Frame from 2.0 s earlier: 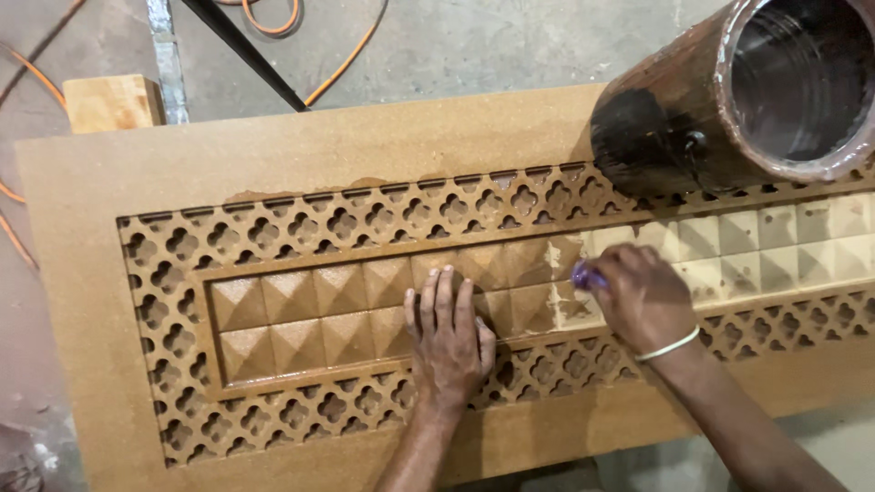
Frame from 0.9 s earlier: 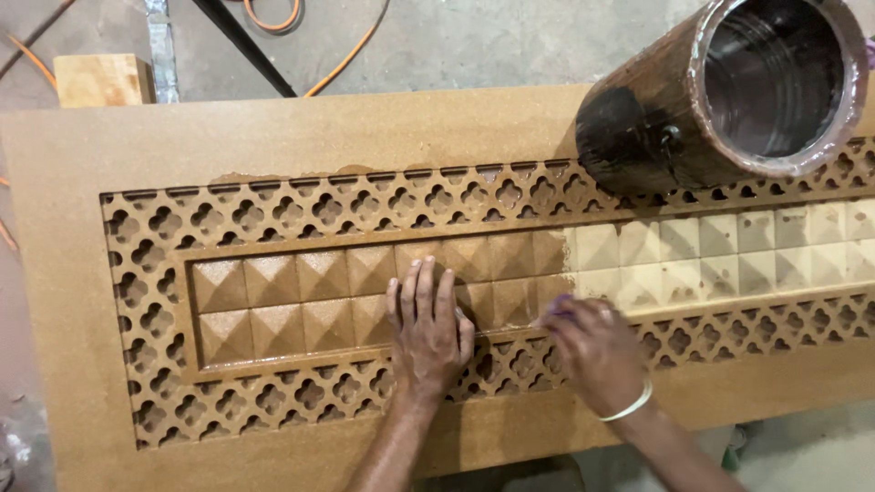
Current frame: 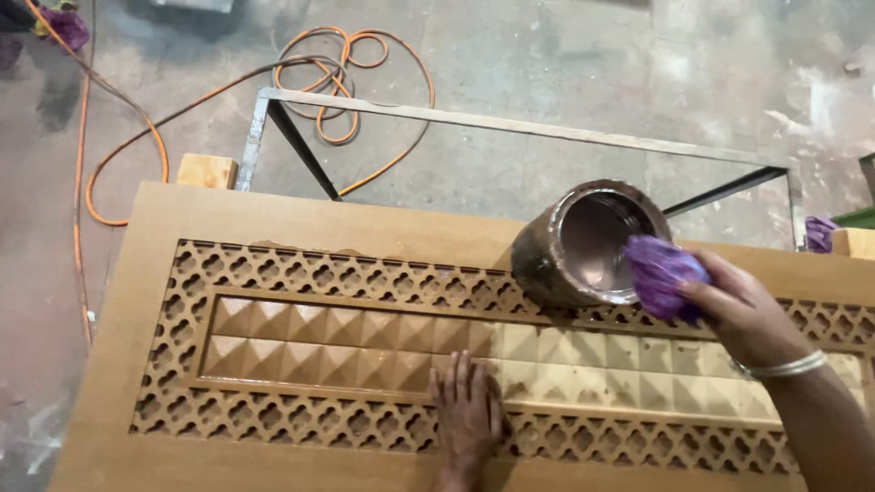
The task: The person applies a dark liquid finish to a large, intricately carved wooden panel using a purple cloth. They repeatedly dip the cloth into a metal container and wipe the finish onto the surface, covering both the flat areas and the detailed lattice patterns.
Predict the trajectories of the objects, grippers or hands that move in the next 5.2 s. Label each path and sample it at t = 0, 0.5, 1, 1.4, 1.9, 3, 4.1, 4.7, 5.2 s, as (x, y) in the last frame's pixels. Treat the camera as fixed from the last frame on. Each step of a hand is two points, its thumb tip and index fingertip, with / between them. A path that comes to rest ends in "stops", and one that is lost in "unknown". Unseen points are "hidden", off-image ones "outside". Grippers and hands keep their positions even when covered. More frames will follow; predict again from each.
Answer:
wet purple cloth: (663, 277) (603, 273) (671, 289) (551, 383) (541, 386) (529, 336) (569, 344) (545, 395) (507, 389)
left hand: (491, 390)/(477, 362) (515, 394)/(496, 364) (514, 397)/(494, 366) (496, 376)/(482, 340) (492, 366)/(481, 330) (494, 381)/(480, 334) (489, 369)/(478, 329) (490, 377)/(479, 331) (485, 367)/(475, 331)
right hand: (683, 285)/(667, 259) (593, 266)/(586, 230) (709, 292)/(665, 261) (552, 386)/(542, 354) (555, 406)/(546, 379) (527, 346)/(524, 328) (567, 353)/(560, 338) (551, 406)/(542, 385) (515, 416)/(502, 394)

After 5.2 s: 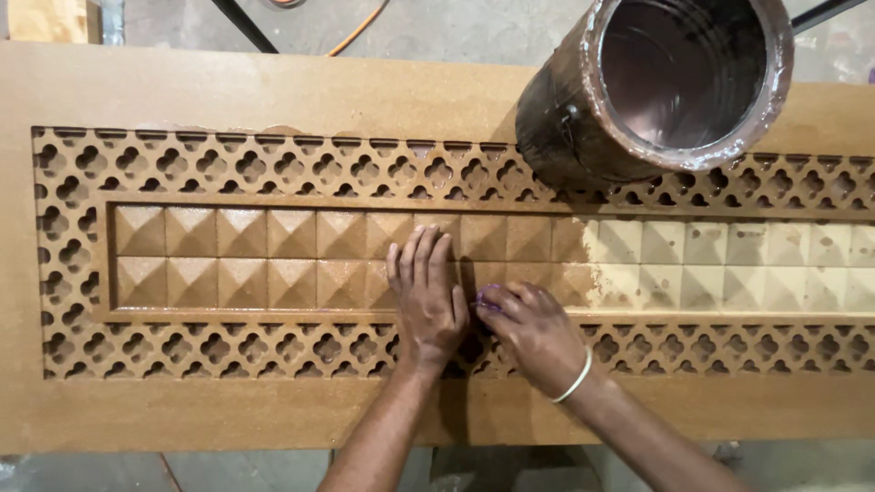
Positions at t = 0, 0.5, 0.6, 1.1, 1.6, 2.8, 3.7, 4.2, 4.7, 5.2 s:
wet purple cloth: (487, 299) (473, 297) (490, 304) (544, 293) (546, 304) (603, 335) (560, 343) (611, 315) (598, 292) (697, 287)
left hand: (456, 277)/(440, 235) (453, 276)/(436, 236) (450, 273)/(436, 236) (465, 281)/(453, 243) (479, 274)/(467, 242) (488, 296)/(469, 265) (489, 291)/(471, 259) (515, 276)/(499, 255) (516, 267)/(493, 232) (520, 272)/(491, 234)
right hand: (498, 330)/(481, 307) (479, 328)/(468, 302) (501, 324)/(481, 300) (559, 309)/(538, 289) (563, 320)/(539, 295) (628, 343)/(586, 321) (576, 364)/(553, 334) (626, 315)/(610, 296) (605, 292)/(603, 272) (698, 294)/(668, 264)

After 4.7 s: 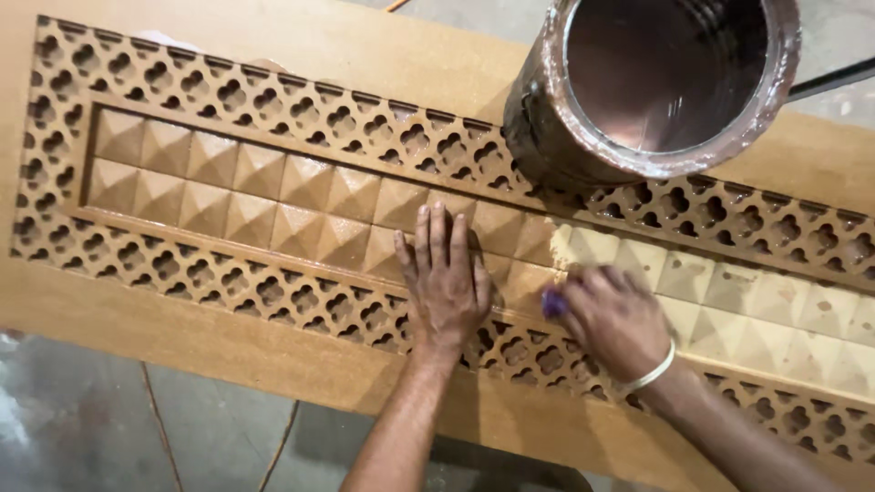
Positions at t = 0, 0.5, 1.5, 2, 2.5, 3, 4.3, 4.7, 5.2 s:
wet purple cloth: (555, 301) (650, 315) (703, 99) (579, 251) (549, 230) (565, 241) (614, 303) (624, 319) (643, 325)
right hand: (561, 303)/(566, 281) (648, 323)/(628, 285) (778, 80)/(721, 48) (586, 266)/(578, 244) (561, 258)/(545, 219) (580, 270)/(553, 232) (634, 326)/(615, 302) (632, 336)/(628, 316) (631, 320)/(644, 313)

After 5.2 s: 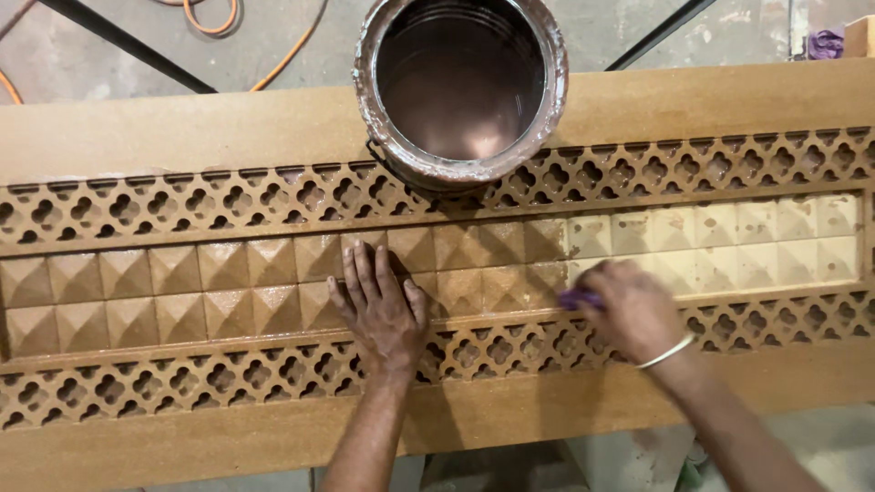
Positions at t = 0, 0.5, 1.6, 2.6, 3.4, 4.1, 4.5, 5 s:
wet purple cloth: (581, 298) (558, 282) (608, 288) (608, 219) (560, 215) (559, 263) (660, 215) (575, 159)
left hand: (407, 279)/(375, 246) (404, 276)/(375, 244) (511, 266)/(483, 233) (508, 263)/(478, 233) (504, 263)/(471, 231) (499, 268)/(476, 229) (502, 263)/(473, 225) (510, 251)/(482, 221)
right hand: (569, 297)/(579, 287) (559, 290)/(567, 274) (615, 292)/(608, 275) (616, 215)/(620, 192) (561, 254)/(560, 207) (580, 285)/(549, 266) (675, 200)/(647, 190) (486, 118)/(479, 108)

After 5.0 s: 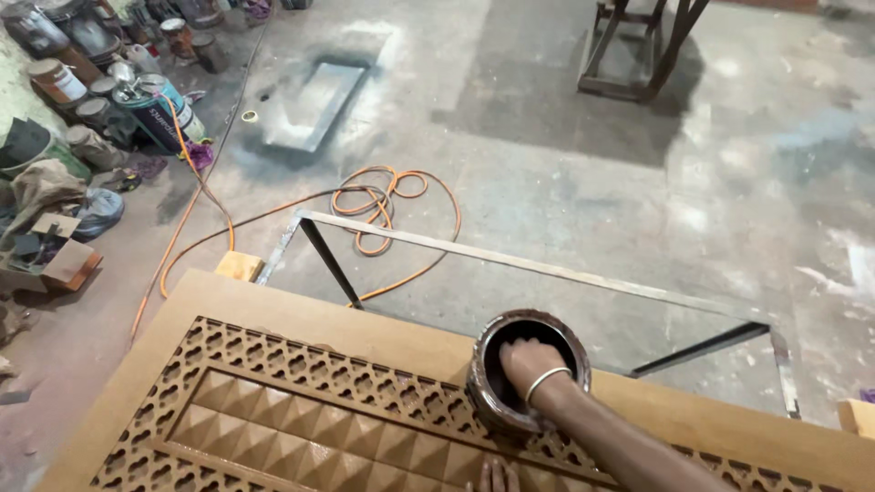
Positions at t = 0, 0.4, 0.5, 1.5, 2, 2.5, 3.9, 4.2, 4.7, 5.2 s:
wet purple cloth: (574, 420) (520, 361) (539, 363) outside outside outside outside outside outside outside
right hand: (519, 371)/(516, 364) (540, 363)/(515, 344) (555, 362)/(530, 350) outside outside outside outside outside outside outside

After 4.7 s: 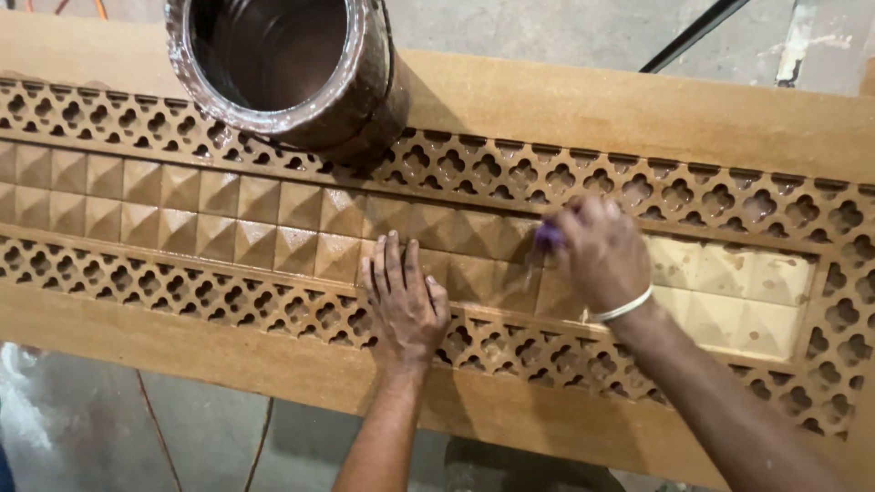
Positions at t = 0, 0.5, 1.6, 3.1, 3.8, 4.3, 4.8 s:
wet purple cloth: (548, 238) (568, 253) (586, 253) (262, 47) (642, 277) (671, 260) (750, 264)
left hand: (424, 283)/(405, 242) (424, 281)/(409, 243) (426, 292)/(412, 248) (433, 294)/(413, 258) (468, 315)/(462, 275) (543, 290)/(527, 250) (542, 292)/(523, 249)
right hand: (552, 251)/(553, 234) (555, 256)/(563, 233) (592, 279)/(592, 254) (262, 33)/(248, 19) (640, 278)/(633, 249) (672, 272)/(663, 246) (757, 276)/(752, 246)

